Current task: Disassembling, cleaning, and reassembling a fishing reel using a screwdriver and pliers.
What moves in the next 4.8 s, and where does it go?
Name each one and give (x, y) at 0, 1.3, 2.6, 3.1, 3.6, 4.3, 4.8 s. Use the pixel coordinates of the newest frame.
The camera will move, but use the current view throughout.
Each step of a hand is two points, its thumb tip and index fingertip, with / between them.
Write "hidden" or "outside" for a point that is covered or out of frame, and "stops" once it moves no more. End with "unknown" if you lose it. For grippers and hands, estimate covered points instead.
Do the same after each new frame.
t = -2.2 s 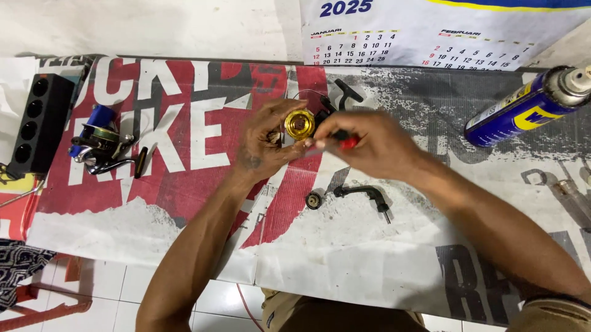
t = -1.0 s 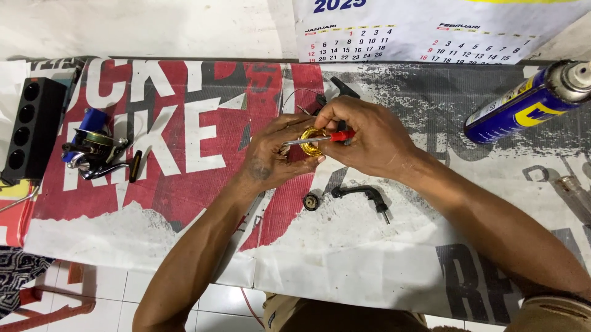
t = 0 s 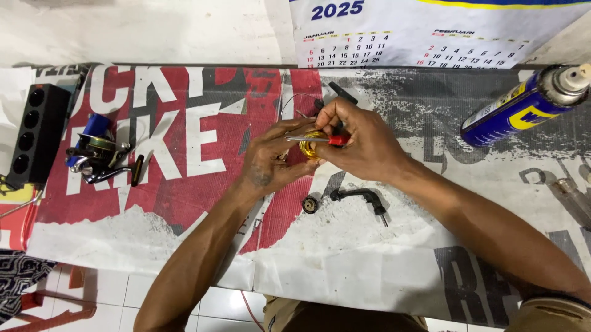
gold reel spool: (313, 144) (301, 131) (280, 123) (316, 117) (321, 110) (266, 122) (251, 131)
black fishing reel body: (324, 109) (324, 109) (320, 131) (321, 134) (321, 134) (321, 134) (324, 127)
red-handled screwdriver: (326, 140) (351, 105) (337, 107) (339, 99) (342, 90) (338, 100) (333, 104)
stained crumpled tissue: (283, 156) (273, 146) (254, 142) (263, 143) hidden hidden hidden
left hand: (320, 160)/(316, 129) (315, 148)/(303, 114) (291, 136)/(278, 109) (287, 142)/(253, 77) (248, 127)/(265, 137) (275, 132)/(267, 110) (276, 160)/(252, 123)
right hand: (316, 144)/(321, 123) (336, 114)/(333, 104) (328, 130)/(321, 112) (324, 121)/(320, 101) (324, 107)/(316, 90) (320, 128)/(320, 102) (322, 122)/(329, 103)

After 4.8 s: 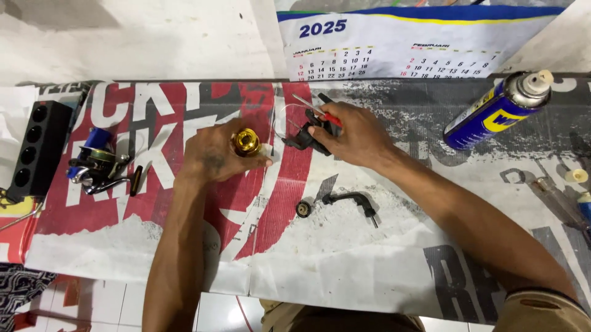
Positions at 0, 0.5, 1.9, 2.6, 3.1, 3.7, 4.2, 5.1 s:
black fishing reel body: (314, 135) (319, 141) (282, 159) (275, 153) (274, 140) (277, 145) (284, 144) (279, 142)
red-handled screwdriver: (322, 113) (325, 109) (326, 147) (327, 150) (319, 191) (337, 161) (339, 155) (354, 114)
left hand: (270, 167)/(247, 133) (228, 115)/(240, 96) (211, 156)/(299, 124) (213, 152)/(292, 128) (206, 153)/(278, 112) (212, 141)/(286, 122) (254, 141)/(297, 153) (306, 151)/(299, 136)
right hand: (312, 130)/(319, 113) (320, 127)/(316, 110) (315, 152)/(317, 125) (305, 149)/(307, 126) (296, 182)/(295, 173) (312, 154)/(317, 128) (310, 153)/(309, 130) (326, 118)/(326, 109)

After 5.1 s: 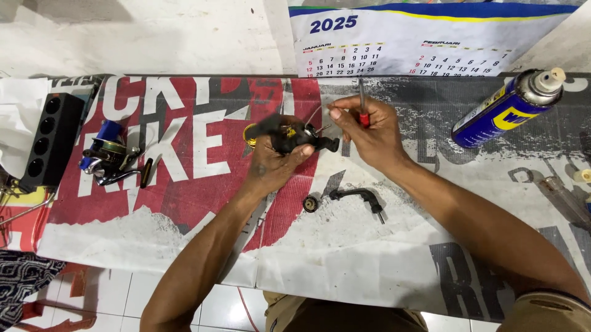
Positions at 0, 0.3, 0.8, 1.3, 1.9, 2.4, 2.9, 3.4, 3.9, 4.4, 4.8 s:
black fishing reel body: (288, 136) (291, 141) (299, 147) (301, 145) (301, 140) (299, 142) (300, 142) (303, 141) (295, 134) (286, 129) (295, 143)
red-handled screwdriver: (363, 110) (358, 111) (364, 117) (370, 122) (364, 123) (360, 115) (355, 120) (356, 120) (368, 92) (341, 111) (353, 144)
left hand: (314, 146)/(307, 131) (308, 143)/(293, 117) (317, 156)/(298, 126) (317, 152)/(300, 126) (295, 128)/(305, 137) (284, 119)/(314, 150) (284, 121)/(316, 152) (295, 129)/(310, 150) (290, 137)/(299, 129) (295, 142)/(291, 127) (313, 153)/(300, 120)
right hand: (334, 114)/(334, 105) (333, 116)/(331, 111) (345, 115)/(347, 98) (346, 117)/(343, 109) (335, 117)/(335, 119) (337, 112)/(335, 125) (336, 117)/(334, 122) (336, 118)/(335, 119) (374, 101)/(353, 86) (344, 125)/(340, 112) (340, 150)/(340, 144)

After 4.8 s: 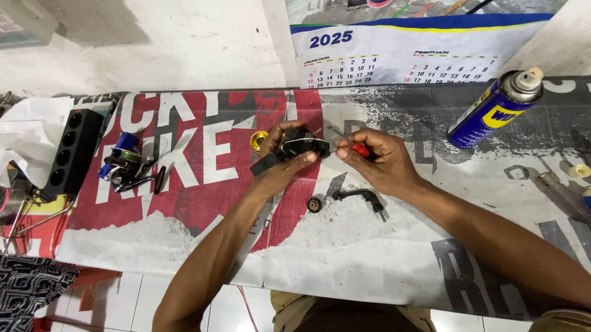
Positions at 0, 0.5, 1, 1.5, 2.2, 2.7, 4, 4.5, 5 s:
black fishing reel body: (297, 146) (293, 155) (291, 164) (288, 165) (290, 157) (293, 160) (216, 134) (236, 138) (217, 132)
red-handled screwdriver: (351, 144) (343, 170) (317, 170) (312, 175) (323, 154) (326, 146) (327, 131) stops
left hand: (315, 154)/(302, 125) (274, 158)/(311, 138) (258, 155)/(314, 145) (258, 141)/(306, 147) (283, 144)/(290, 131) (286, 141)/(304, 140) (172, 134)/(227, 118) (193, 128)/(246, 119) (175, 131)/(228, 112)
right hand: (339, 150)/(339, 145) (331, 178)/(324, 169) (301, 179)/(298, 168) (300, 180)/(296, 168) (309, 168)/(300, 154) (307, 173)/(303, 161) (312, 156)/(312, 145) stops

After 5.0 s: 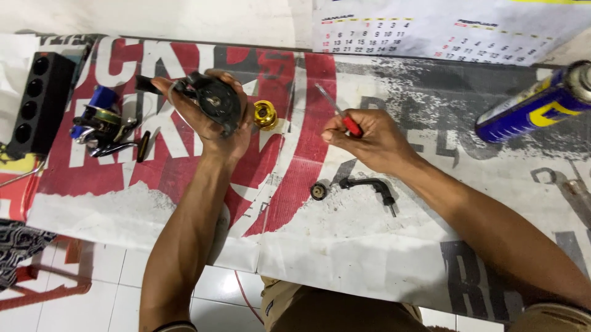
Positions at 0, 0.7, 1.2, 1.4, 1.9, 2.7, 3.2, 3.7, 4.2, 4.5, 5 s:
black fishing reel body: (214, 101) (221, 101) (226, 103) (223, 101) (221, 101) (227, 105) (330, 191) (324, 145) (331, 130) (317, 133) (334, 128)
red-handled screwdriver: (342, 113) (340, 114) (341, 112) (339, 113) (286, 137) (298, 114) (276, 99) (406, 131) (418, 135) (404, 149) (361, 165)
left hand: (161, 97)/(228, 77) (167, 89)/(233, 76) (171, 90)/(235, 80) (165, 88)/(233, 79) (161, 90)/(232, 79) (169, 92)/(241, 84) (347, 164)/(346, 181) (302, 116)/(336, 124) (316, 99)/(344, 119) (298, 95)/(332, 118) (293, 98)/(344, 107)
right hand: (324, 136)/(324, 127) (322, 134)/(319, 119) (326, 126)/(318, 121) (323, 137)/(318, 126) (282, 153)/(284, 150) (294, 135)/(294, 140) (266, 116)/(269, 100) (386, 129)/(386, 142) (412, 140)/(404, 128) (390, 155)/(389, 138) (358, 156)/(360, 128)

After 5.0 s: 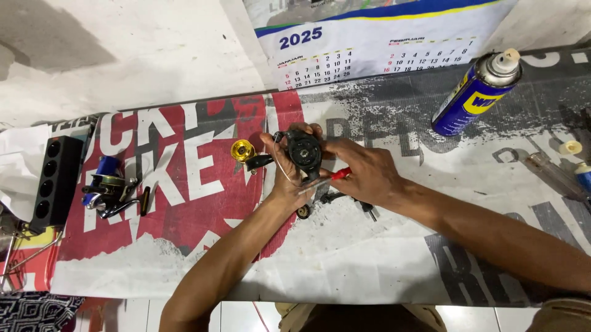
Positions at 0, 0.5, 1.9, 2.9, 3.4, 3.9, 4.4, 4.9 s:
black fishing reel body: (303, 152) (304, 150) (280, 145) (273, 152) (280, 142) (291, 150) (289, 141) (260, 137)
red-handled screwdriver: (329, 179) (325, 172) (327, 152) (275, 193) stops
stained crumpled tissue: hidden hidden (338, 161) (286, 159) (292, 144) (307, 150) (306, 146) (269, 146)
left hand: (263, 134)/(309, 132) (257, 142)/(304, 133) (239, 130)/(287, 127) (252, 121)/(281, 138) (275, 114)/(274, 117) (300, 119)/(293, 127) (297, 111)/(285, 143) (242, 110)/(258, 126)
right hand: (328, 172)/(323, 147) (315, 170)/(316, 147) (348, 164)/(337, 153) (299, 164)/(287, 162) (295, 153)/(297, 145) (310, 157)/(309, 151) (312, 144)/(312, 146) (287, 164)/(282, 141)

